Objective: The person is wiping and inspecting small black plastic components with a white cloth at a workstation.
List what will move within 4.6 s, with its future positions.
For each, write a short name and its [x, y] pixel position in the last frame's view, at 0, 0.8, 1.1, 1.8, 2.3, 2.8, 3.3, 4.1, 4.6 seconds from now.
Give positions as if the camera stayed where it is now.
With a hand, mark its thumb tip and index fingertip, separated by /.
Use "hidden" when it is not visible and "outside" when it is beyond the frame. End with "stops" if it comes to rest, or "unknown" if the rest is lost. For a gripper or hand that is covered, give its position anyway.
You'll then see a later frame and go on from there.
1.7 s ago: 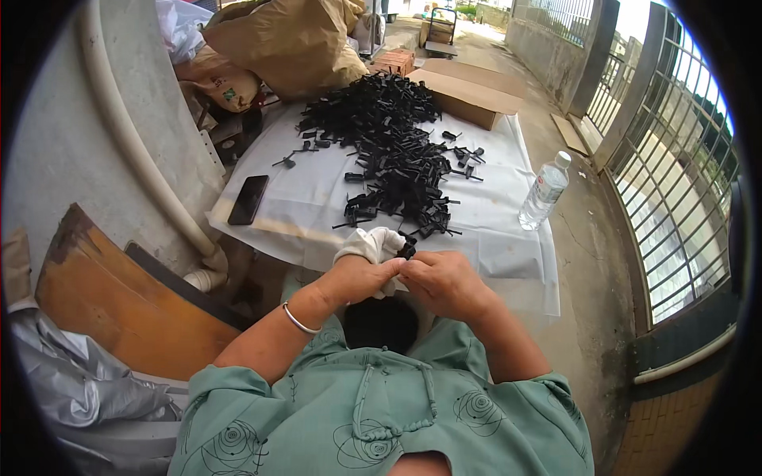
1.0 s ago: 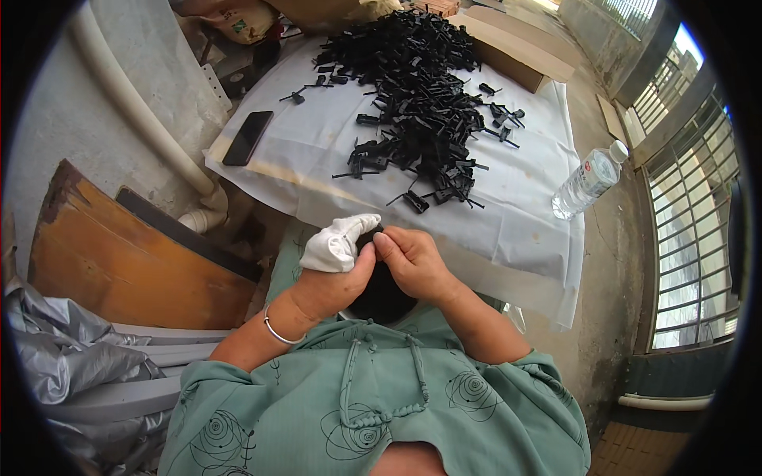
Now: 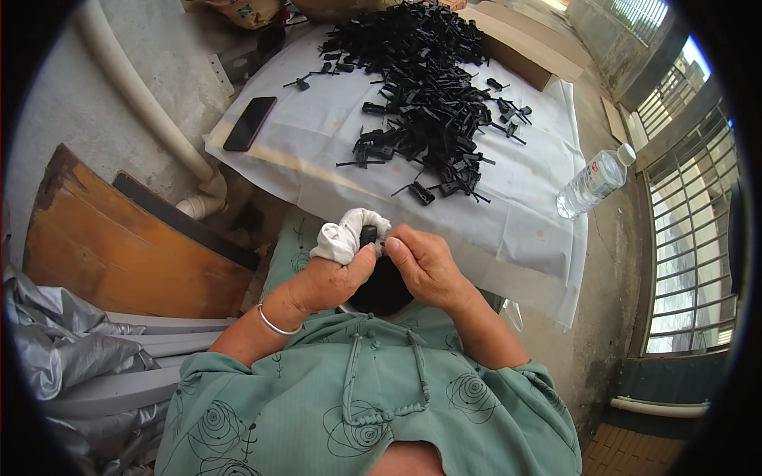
white cloth: [343, 236] [374, 233] [373, 220] [378, 210] [369, 223] [364, 216] [368, 214] [376, 230] [379, 201]
small black plastic part: [421, 193] [421, 193] [440, 190] [414, 213] [401, 222] [395, 217] [391, 216] [402, 227] hidden
left hand: [371, 250]/[384, 228] [394, 250]/[395, 231] [396, 223]/[404, 210] [406, 223]/[413, 204] [402, 232]/[407, 209] [399, 226]/[400, 205] [389, 229]/[406, 207] [399, 240]/[406, 222] [407, 206]/[415, 205]
right hand: [385, 245]/[392, 243] [425, 208]/[435, 211] [444, 196]/[453, 183] [398, 248]/[408, 232] [405, 226]/[406, 237] [408, 228]/[405, 233] [424, 239]/[429, 232] [403, 233]/[406, 243] [458, 198]/[463, 196]

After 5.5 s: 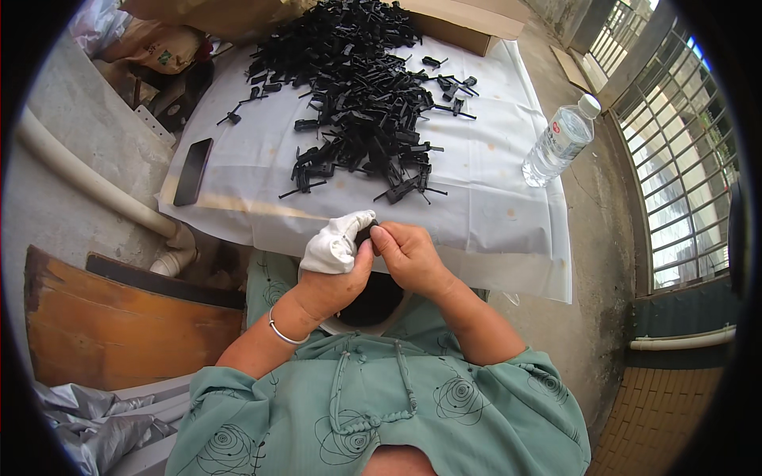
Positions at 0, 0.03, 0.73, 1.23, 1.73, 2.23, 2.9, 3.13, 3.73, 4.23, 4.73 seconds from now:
white cloth: [333, 243] [334, 243] [334, 241] [338, 251] [330, 238] [330, 250] [327, 257] [331, 259] [329, 248] [332, 253] [340, 255]
small black plastic part: [399, 190] [399, 190] [399, 190] [399, 190] [386, 201] [371, 242] [359, 245] [362, 245] [357, 244] [358, 245] [364, 246]
left hand: [365, 242]/[365, 216] [365, 244]/[365, 217] [356, 248]/[365, 227] [363, 256]/[368, 234] [366, 243]/[361, 220] [370, 257]/[372, 236] [361, 260]/[361, 236] [359, 256]/[360, 233] [355, 258]/[366, 231] [358, 256]/[365, 234] [362, 264]/[370, 241]
right hand: [373, 233]/[378, 246] [372, 233]/[375, 247] [373, 248]/[378, 241] [364, 249]/[371, 258] [408, 218]/[415, 227] [373, 237]/[388, 242] [364, 248]/[365, 263] [365, 246]/[366, 260] [369, 251]/[374, 245] [365, 252]/[372, 261] [369, 254]/[375, 265]

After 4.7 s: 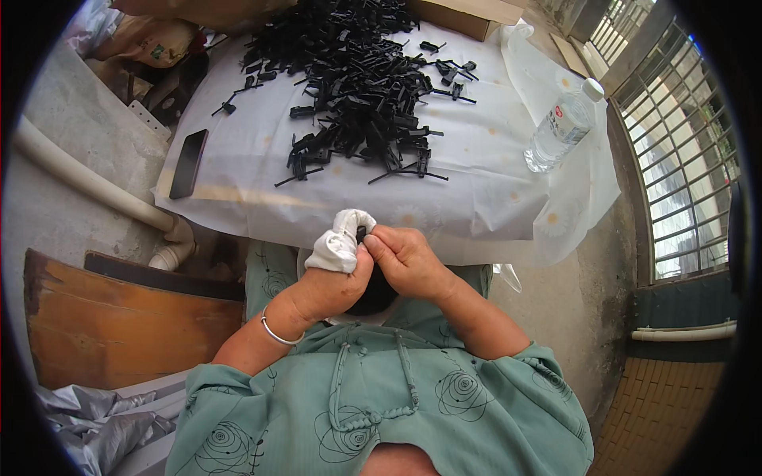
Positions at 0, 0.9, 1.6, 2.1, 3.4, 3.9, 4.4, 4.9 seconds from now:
white cloth: [337, 244] [338, 216] [325, 235] [317, 228] [309, 213] [318, 227] [308, 231] [311, 239]
small black plastic part: [423, 164] [372, 209] [353, 224] [345, 225] hidden hidden hidden hidden
small black plastic part: hidden [377, 166] [377, 166] [377, 166] [351, 207] [358, 225] [345, 227] [339, 236]
left hand: [360, 252]/[368, 228] [378, 219]/[372, 193] [355, 230]/[357, 205] [347, 228]/[353, 209] [340, 212]/[345, 200] [365, 237]/[356, 215] [348, 240]/[343, 218] [342, 238]/[338, 221]
right hand: [367, 242]/[373, 253] [387, 236]/[397, 236] [362, 222]/[369, 235] [367, 236]/[368, 222] [360, 237]/[368, 224] [356, 219]/[374, 230] [357, 228]/[365, 237] [347, 233]/[354, 244]

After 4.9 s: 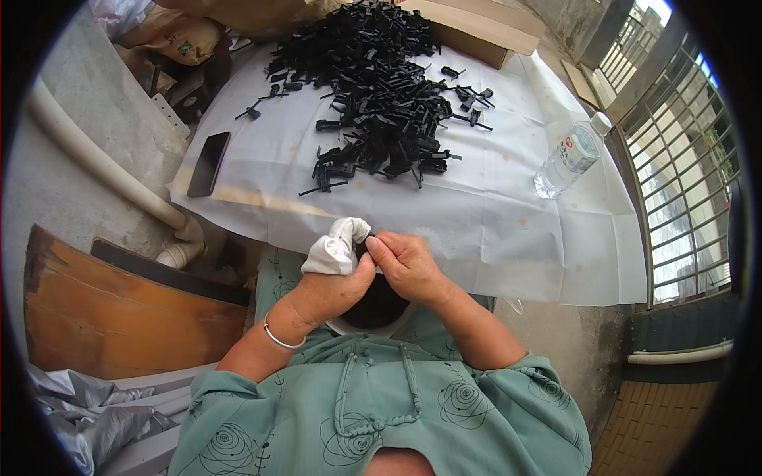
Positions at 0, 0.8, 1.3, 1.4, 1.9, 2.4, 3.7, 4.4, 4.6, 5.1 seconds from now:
white cloth: [333, 248] [324, 244] [302, 239] [295, 233] [311, 207] [312, 222] [316, 232] [317, 235] [311, 213] [315, 234]
small black plastic part: [362, 246] [347, 241] [341, 248] hidden hidden hidden hidden hidden hidden hidden
small black plastic part: [323, 180] [323, 180] [323, 180] [323, 180] [339, 203] [340, 209] [335, 223] hidden hidden hidden
small black plastic part: hidden hidden hidden hidden [348, 176] [348, 176] [348, 176] [335, 204] [341, 210] [347, 220]
left hand: [364, 249]/[361, 232] [352, 253]/[361, 231] [337, 243]/[336, 220] [330, 231]/[328, 214] [341, 209]/[343, 197] [344, 220]/[343, 200] [341, 238]/[345, 221] [321, 208]/[331, 206] [338, 209]/[343, 198] [348, 233]/[347, 211]
right hand: [370, 244]/[374, 255] [362, 248]/[372, 255] [348, 214]/[358, 217] [349, 196]/[355, 189] [346, 211]/[353, 208] [346, 210]/[351, 225] [341, 227]/[349, 239] [351, 226]/[359, 222] [352, 241]/[362, 232] [353, 224]/[358, 236]

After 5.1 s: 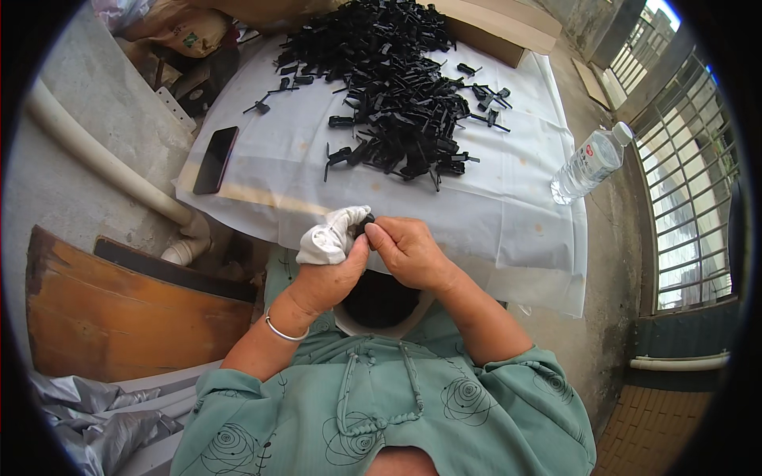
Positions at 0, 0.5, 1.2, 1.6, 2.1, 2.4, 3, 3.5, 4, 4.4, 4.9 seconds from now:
white cloth: [330, 237] [324, 234] [340, 240] [348, 240] [341, 223] [345, 220] [344, 240] [343, 246] [342, 244] [338, 245] [336, 241]
small black plastic part: hidden hidden hidden hidden [413, 181] [380, 220] [380, 229] [371, 238] stops
left hand: [365, 237]/[364, 213] [359, 232]/[356, 208] [366, 247]/[378, 223] [371, 245]/[380, 224] [367, 218]/[375, 216] [373, 217]/[380, 206] [381, 242]/[382, 219] [372, 244]/[373, 220] [371, 246]/[372, 223] [368, 245]/[370, 220] [375, 242]/[373, 220]
right hand: [369, 227]/[374, 239] [369, 226]/[370, 235] [373, 237]/[381, 237] [376, 235]/[383, 248] [414, 203]/[422, 200] [390, 245]/[398, 239] [385, 233]/[391, 246] [376, 229]/[374, 248] [377, 232]/[374, 255] [379, 231]/[378, 257] [385, 235]/[380, 250]

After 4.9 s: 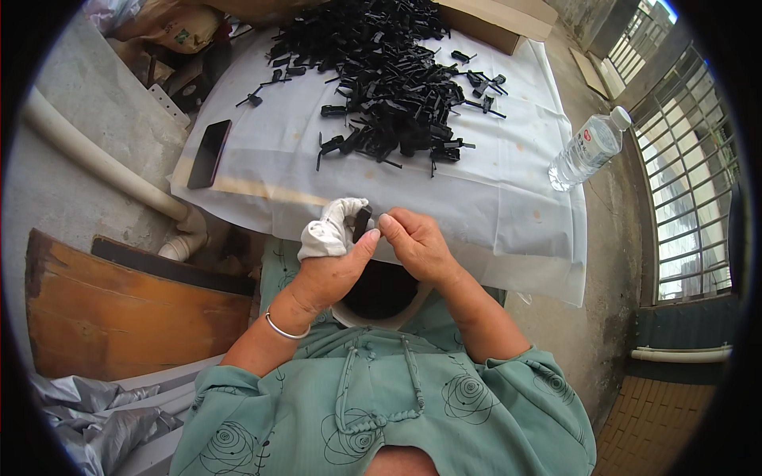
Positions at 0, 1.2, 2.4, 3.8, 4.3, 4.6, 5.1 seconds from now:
white cloth: [327, 231] [333, 245] [342, 198] [329, 230] [335, 235] [333, 245] [318, 200]
small black plastic part: hidden hidden [385, 209] [355, 226] [359, 230] [361, 239] hidden
left hand: [367, 231]/[365, 209] [361, 247]/[364, 223] [378, 204]/[377, 185] [361, 233]/[364, 209] [362, 240]/[367, 220] [362, 245]/[363, 224] [346, 192]/[349, 181]
right hand: [377, 223]/[373, 238] [361, 239]/[366, 248] [378, 189]/[387, 202] [377, 245]/[378, 229] [369, 236]/[375, 245] [375, 228]/[381, 235] [395, 166]/[401, 162]

